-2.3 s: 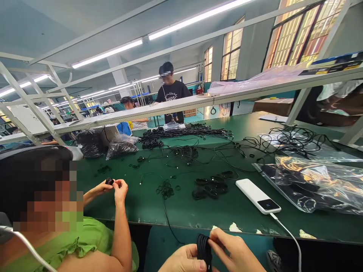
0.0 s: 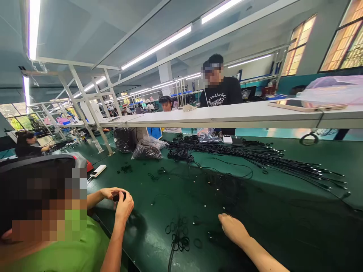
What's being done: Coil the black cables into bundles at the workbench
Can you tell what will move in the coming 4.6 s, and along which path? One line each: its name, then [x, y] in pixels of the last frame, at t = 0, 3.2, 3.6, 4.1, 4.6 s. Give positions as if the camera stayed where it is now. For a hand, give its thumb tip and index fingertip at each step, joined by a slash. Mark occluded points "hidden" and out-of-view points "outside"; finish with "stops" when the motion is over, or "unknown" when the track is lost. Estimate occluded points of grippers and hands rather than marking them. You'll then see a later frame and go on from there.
black cable: [171, 257] [189, 215] [206, 245] [189, 202] [198, 224]
left hand: [130, 203]/[128, 197] [199, 202]/[206, 205] [185, 220]/[199, 224] [199, 190]/[205, 191] [226, 224]/[252, 237]
right hand: [221, 221]/[220, 222] [228, 253]/[233, 265] [224, 227]/[229, 237] [230, 245]/[233, 256] [238, 220]/[241, 234]

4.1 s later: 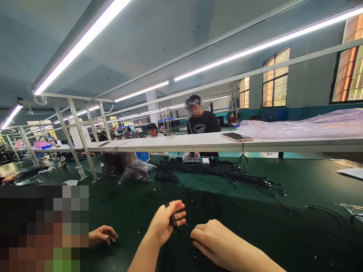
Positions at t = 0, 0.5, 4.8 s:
black cable: [173, 221] [184, 242] outside
left hand: [176, 200]/[181, 202] [189, 218]/[203, 223] outside
right hand: [196, 239]/[199, 248] [200, 218]/[204, 231] outside

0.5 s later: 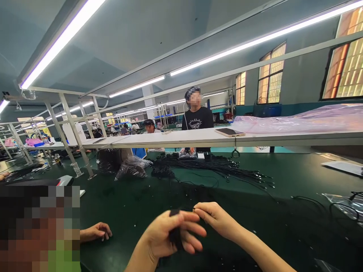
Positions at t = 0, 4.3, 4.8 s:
black cable: [176, 233] outside outside
left hand: [181, 210]/[193, 214] outside unknown
right hand: [192, 210]/[196, 222] outside unknown

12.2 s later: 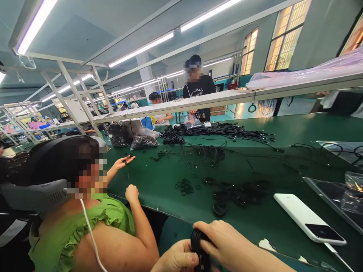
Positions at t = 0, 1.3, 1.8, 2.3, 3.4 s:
black cable: [200, 249] hidden [192, 247] [193, 246] [210, 222]
right hand: [205, 236]/[201, 239] [208, 251]/[196, 237] unknown

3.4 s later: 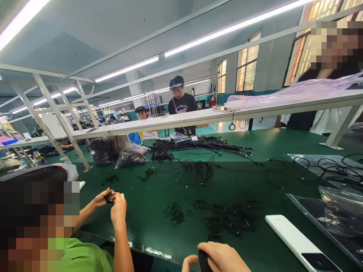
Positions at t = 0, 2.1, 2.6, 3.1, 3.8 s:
black cable: [204, 261] [213, 247] [213, 247] [213, 247] hidden
black cable: hidden [293, 215] [261, 269] outside outside
left hand: [111, 190]/[111, 192] [109, 187]/[116, 189] [104, 196]/[105, 204] [102, 185]/[96, 200] [163, 234]/outside

